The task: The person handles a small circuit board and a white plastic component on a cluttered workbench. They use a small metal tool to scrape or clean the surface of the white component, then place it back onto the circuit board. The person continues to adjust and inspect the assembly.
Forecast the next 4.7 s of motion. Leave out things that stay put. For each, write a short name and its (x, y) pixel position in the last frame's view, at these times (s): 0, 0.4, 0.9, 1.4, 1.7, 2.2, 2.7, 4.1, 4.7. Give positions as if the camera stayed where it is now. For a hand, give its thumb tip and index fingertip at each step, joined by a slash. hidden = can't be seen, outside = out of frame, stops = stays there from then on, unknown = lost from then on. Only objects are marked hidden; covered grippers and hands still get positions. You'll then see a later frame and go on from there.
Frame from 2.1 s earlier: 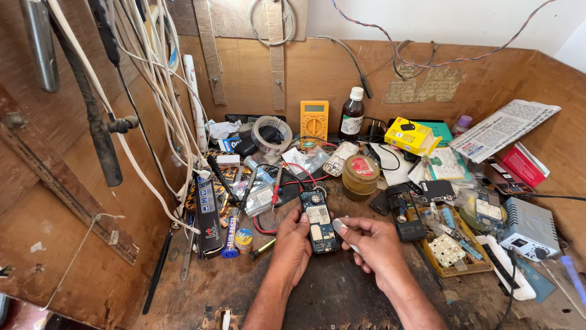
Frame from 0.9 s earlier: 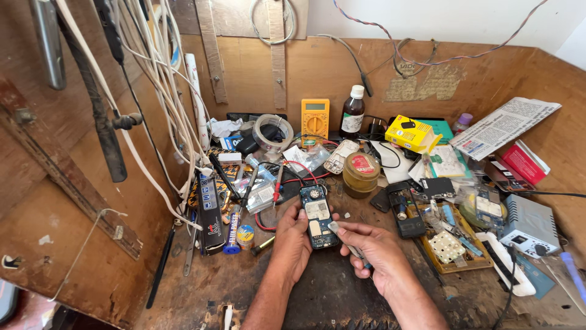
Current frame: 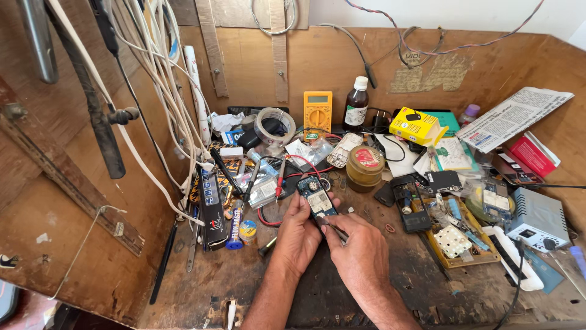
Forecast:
small metal blade cutter: (337, 231) (329, 225) (343, 224) (353, 228) (360, 216) (358, 229) (354, 217) (359, 232) (342, 238)
small round phone speaker: (313, 186) (313, 185) (324, 185) (324, 185) (314, 184) (313, 184) (316, 180) (322, 177) (322, 177)
left hand: (302, 197)/(313, 185) (304, 196)/(315, 186) (315, 197)/(315, 185) (313, 195)/(317, 186) (301, 194)/(315, 185) (301, 194)/(317, 183) (310, 195)/(321, 184) (306, 191)/(316, 176) (307, 190)/(318, 176)
right hand: (325, 229)/(329, 219) (325, 229)/(326, 219) (334, 230)/(336, 221) (337, 222)/(340, 211) (355, 214)/(359, 207) (347, 226)/(351, 217) (349, 224)/(352, 217) (342, 228)/(344, 218) (330, 239)/(329, 228)

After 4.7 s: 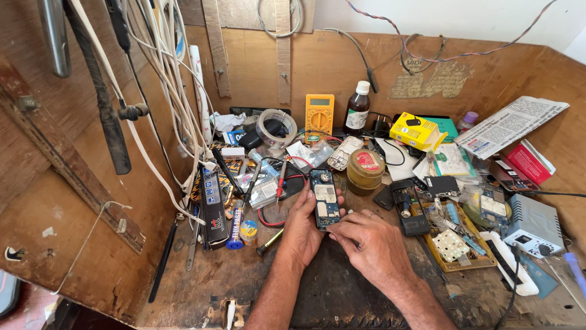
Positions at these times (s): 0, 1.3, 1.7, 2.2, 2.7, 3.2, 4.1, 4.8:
phone circuit board with screen: (325, 199) (329, 197) (331, 198) (334, 197) (337, 193) (356, 200) (434, 197) (442, 210)
black phone front housing with keypad: (325, 202) (322, 199) (325, 200) (328, 198) (330, 197) (329, 199) (381, 212) (402, 200)
small metal blade cutter: (343, 238) (365, 228) (364, 224) (392, 243) stops
white keypad dome sheet: hidden hidden hidden hidden hidden (365, 214) (441, 215) (447, 226)
left hand: (309, 190)/(321, 176) (322, 193)/(316, 174) (327, 197)/(315, 175) (334, 199)/(320, 175) (336, 196)/(321, 177) (324, 191)/(325, 177) (373, 230)/(374, 195) (393, 208)/(388, 203)
right hand: (332, 239)/(331, 227) (358, 224)/(361, 217) (356, 214)/(365, 205) (333, 222)/(344, 199) (345, 215)/(345, 195) (374, 208)/(364, 197) (458, 211)/(442, 202) (468, 222)/(449, 213)

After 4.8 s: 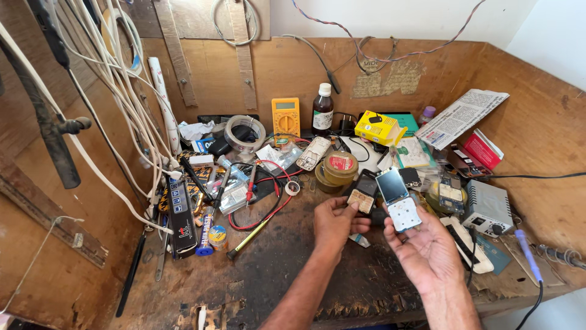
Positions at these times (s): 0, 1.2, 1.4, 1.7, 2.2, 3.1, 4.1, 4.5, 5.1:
phone circuit board with screen: (398, 200) (301, 213) (304, 214) (302, 210) (289, 207) (286, 207) (290, 211) (293, 213) (291, 221)
white keypad dome sheet: (404, 215) (310, 227) (314, 228) (311, 224) (299, 219) (297, 217) (303, 218) stops
left hand: (356, 202)/(353, 198) (283, 198)/(281, 188) (282, 198)/(283, 190) (275, 196)/(279, 184) (275, 197)/(288, 189) (279, 205)/(266, 182) (277, 205)/(267, 192) (281, 205)/(265, 185) (286, 240)/(287, 205)
right hand: (420, 209)/(406, 202) (319, 222)/(310, 219) (320, 223)/(312, 221) (318, 221)/(309, 217) (313, 215)/(304, 217) (303, 231)/(304, 209) (311, 227)/(311, 211) (317, 231)/(316, 210) (323, 224)/(323, 209)

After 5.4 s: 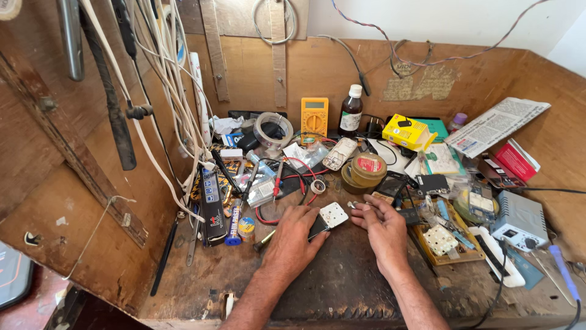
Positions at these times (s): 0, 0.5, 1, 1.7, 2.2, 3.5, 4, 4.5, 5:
phone circuit board with screen: (322, 222) (326, 213) (326, 211) (324, 211) (325, 211) (326, 210) (327, 207) (327, 207) (330, 202)
left hand: (326, 236)/(316, 210) (326, 224)/(322, 200) (327, 224)/(320, 195) (326, 224)/(320, 193) (326, 224)/(319, 187) (327, 223)/(318, 187) (326, 223)/(317, 188) (325, 223)/(320, 187) (323, 221)/(327, 196)
right hand: (366, 206)/(365, 195) (339, 217)/(351, 207) (338, 218)/(352, 209) (339, 210)/(350, 199) (344, 208)/(353, 197) (341, 210)/(347, 205) (336, 209)/(340, 210) (335, 212)/(339, 211) (332, 212)/(335, 207)

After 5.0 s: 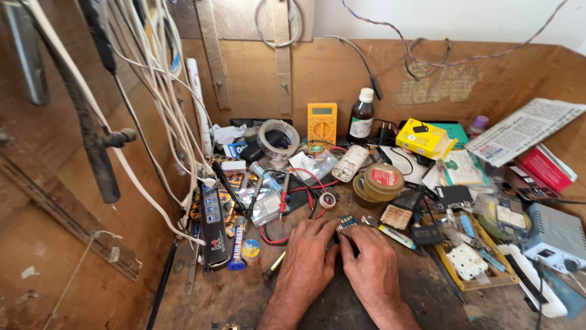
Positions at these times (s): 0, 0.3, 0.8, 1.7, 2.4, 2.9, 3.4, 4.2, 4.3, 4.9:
right hand: (343, 238)/(346, 233) (342, 234)/(346, 229) (340, 231)/(344, 229) (351, 228)/(357, 215) (347, 233)/(348, 223) (349, 233)/(350, 224) (362, 226)/(363, 221) (364, 227)/(366, 213) (364, 226)/(365, 213) (353, 224)/(354, 217)

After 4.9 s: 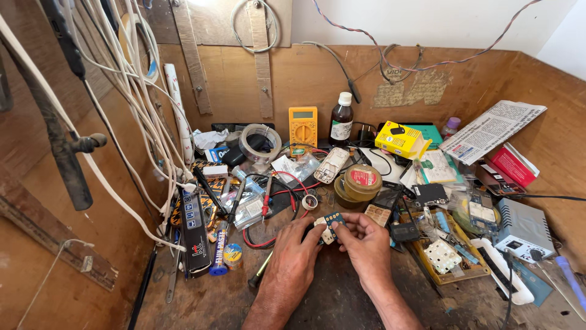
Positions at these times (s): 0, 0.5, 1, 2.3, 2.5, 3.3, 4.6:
phone circuit board with screen: (324, 228) (324, 230) (323, 231) (317, 236) (315, 237) (313, 238) (308, 230)
white keypad dome sheet: (325, 230) (324, 231) (324, 232) (327, 229) (325, 230) (329, 225) (309, 233)
left hand: (316, 247)/(321, 223) (318, 248)/(320, 225) (317, 250)/(321, 226) (316, 254)/(305, 205) (317, 252)/(302, 204) (316, 252)/(303, 207) (303, 241)/(300, 223)
right hand: (335, 224)/(336, 217) (336, 226)/(335, 219) (336, 226)/(336, 218) (331, 231)/(340, 225) (333, 233)/(335, 231) (340, 229)/(341, 227) (315, 235)/(324, 230)

